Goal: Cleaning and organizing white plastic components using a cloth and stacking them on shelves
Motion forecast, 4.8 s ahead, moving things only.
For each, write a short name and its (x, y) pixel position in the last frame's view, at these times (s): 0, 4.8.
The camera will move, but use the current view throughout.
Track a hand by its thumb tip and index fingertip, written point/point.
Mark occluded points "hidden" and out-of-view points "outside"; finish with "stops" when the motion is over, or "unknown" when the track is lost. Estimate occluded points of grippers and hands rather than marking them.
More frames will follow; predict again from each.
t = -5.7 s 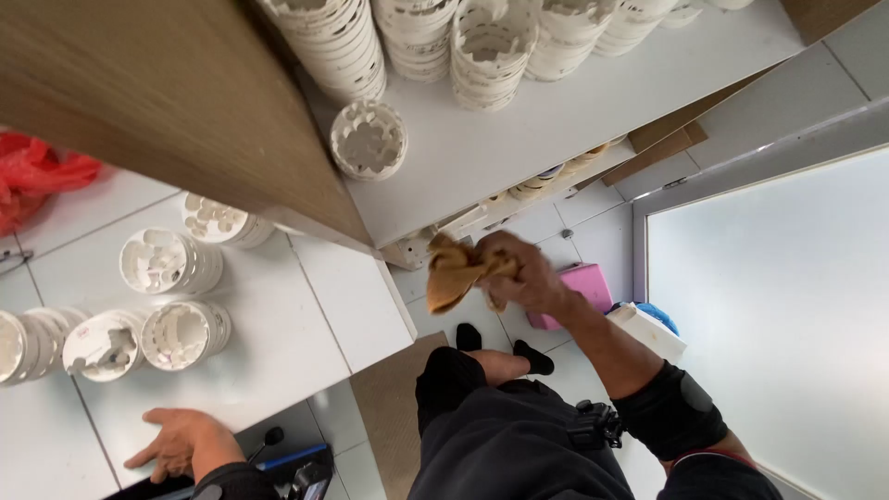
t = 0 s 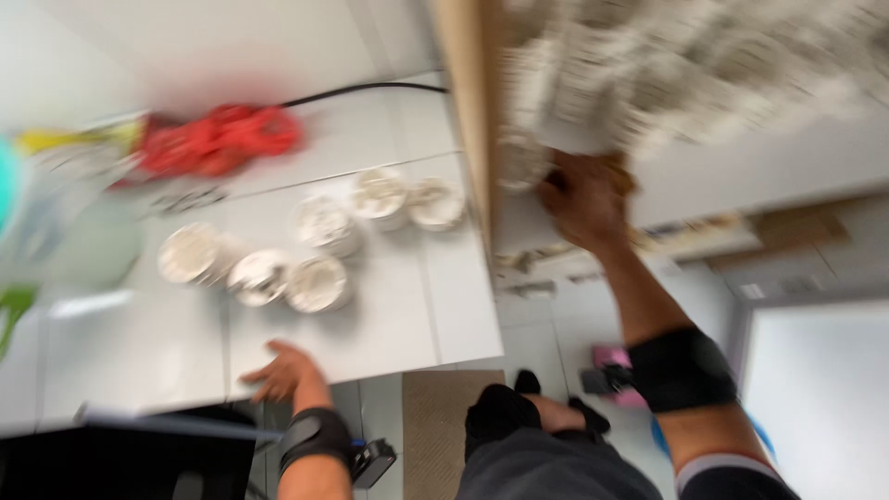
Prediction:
brown cloth: (618, 175) (592, 200)
right hand: (542, 187)/(548, 155) (566, 244)/(580, 206)

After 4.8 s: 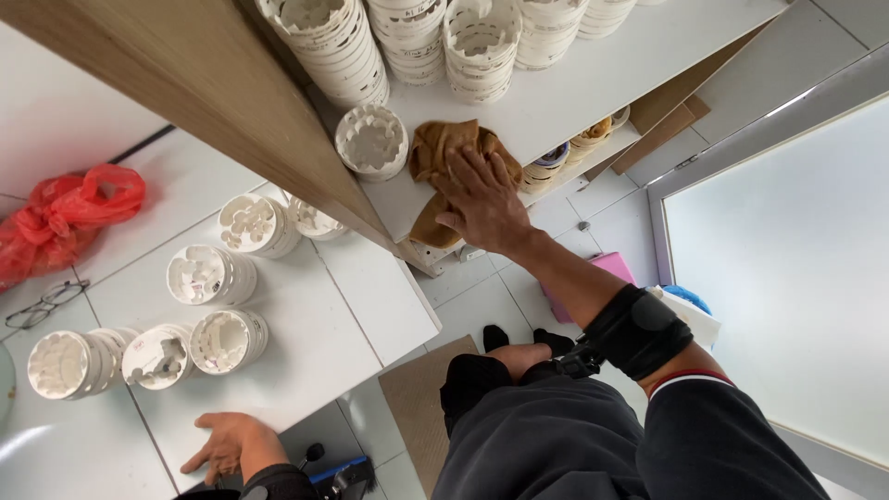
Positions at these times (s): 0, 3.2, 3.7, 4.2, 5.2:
brown cloth: (447, 156) (481, 160) (595, 74) (483, 178) (464, 250)
right hand: (439, 208)/(438, 165) (511, 180)/(497, 161) (600, 102)/(604, 82) (474, 182)/(461, 172) (461, 240)/(454, 235)

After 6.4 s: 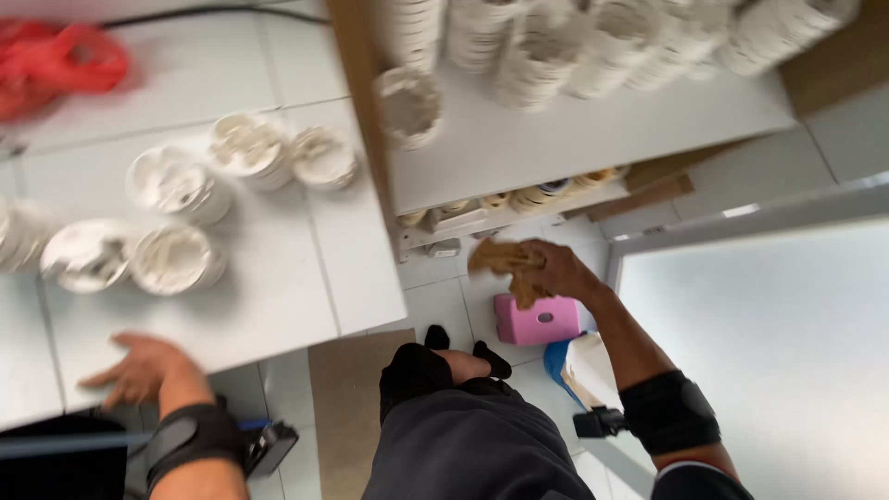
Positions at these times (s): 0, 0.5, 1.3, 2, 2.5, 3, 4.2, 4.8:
brown cloth: (508, 265) (352, 290) (283, 250) stops
short stack of white notched plastic rings: (171, 258) (171, 258) (171, 258) (151, 253) (145, 258) (150, 257) (155, 257) (136, 263)
left hand: (114, 334)/(72, 385) (107, 341)/(58, 399) (108, 341)/(63, 396) (107, 342)/(61, 397) (107, 342)/(60, 396) (107, 341)/(59, 395) (108, 339)/(61, 393) (113, 336)/(66, 390)
right hand: (524, 271)/(522, 243) (352, 304)/(323, 276) (177, 300)/(153, 228) (162, 290)/(147, 229) (156, 297)/(138, 236) (160, 301)/(142, 236) (162, 301)/(140, 236) (149, 311)/(116, 236)

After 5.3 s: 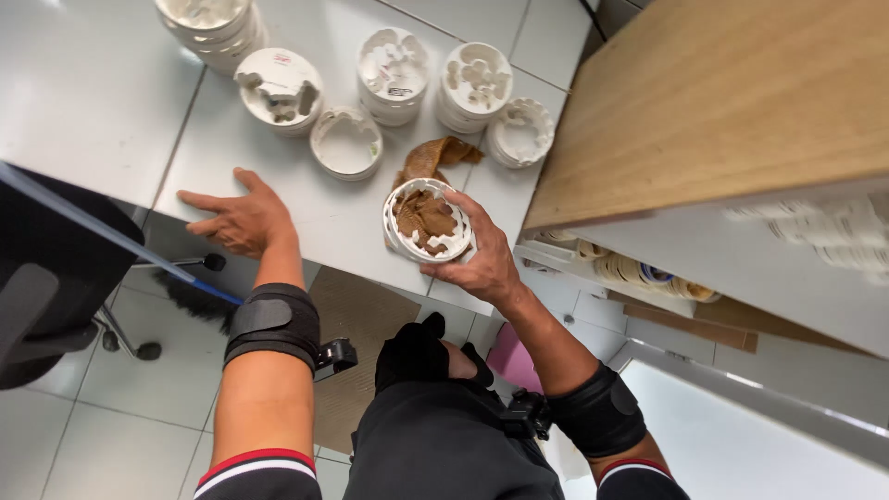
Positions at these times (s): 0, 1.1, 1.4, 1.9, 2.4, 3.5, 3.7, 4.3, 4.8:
short stack of white notched plastic rings: (426, 221) (690, 257) (677, 240) (673, 237) (672, 237) (671, 228) (669, 229) (679, 214) (688, 203)
right hand: (425, 274)/(446, 193) (638, 267)/(721, 260) (628, 251)/(709, 244) (625, 248)/(707, 241) (624, 253)/(709, 243) (624, 244)/(710, 244) (623, 245)/(710, 247) (632, 233)/(716, 234) (652, 232)/(719, 226)

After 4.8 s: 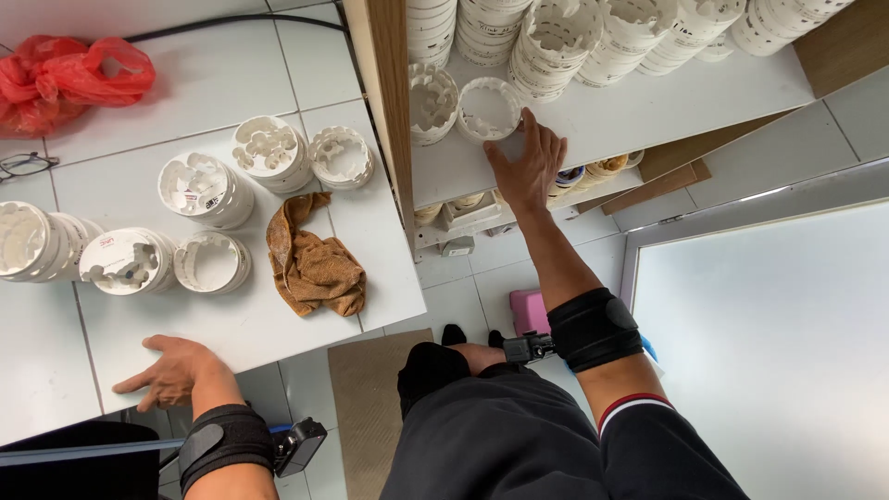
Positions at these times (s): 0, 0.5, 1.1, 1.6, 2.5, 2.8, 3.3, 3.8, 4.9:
short stack of white notched plastic rings: (490, 108) (485, 96) (481, 92) (485, 91) hidden hidden hidden hidden hidden
right hand: (485, 150)/(527, 108) (482, 137)/(520, 101) (477, 135)/(516, 104) (480, 139)/(524, 100) (351, 287)/(335, 271) (259, 296)/(235, 269) (220, 287)/(208, 259) (221, 289)/(219, 266) (215, 272)/(223, 252)

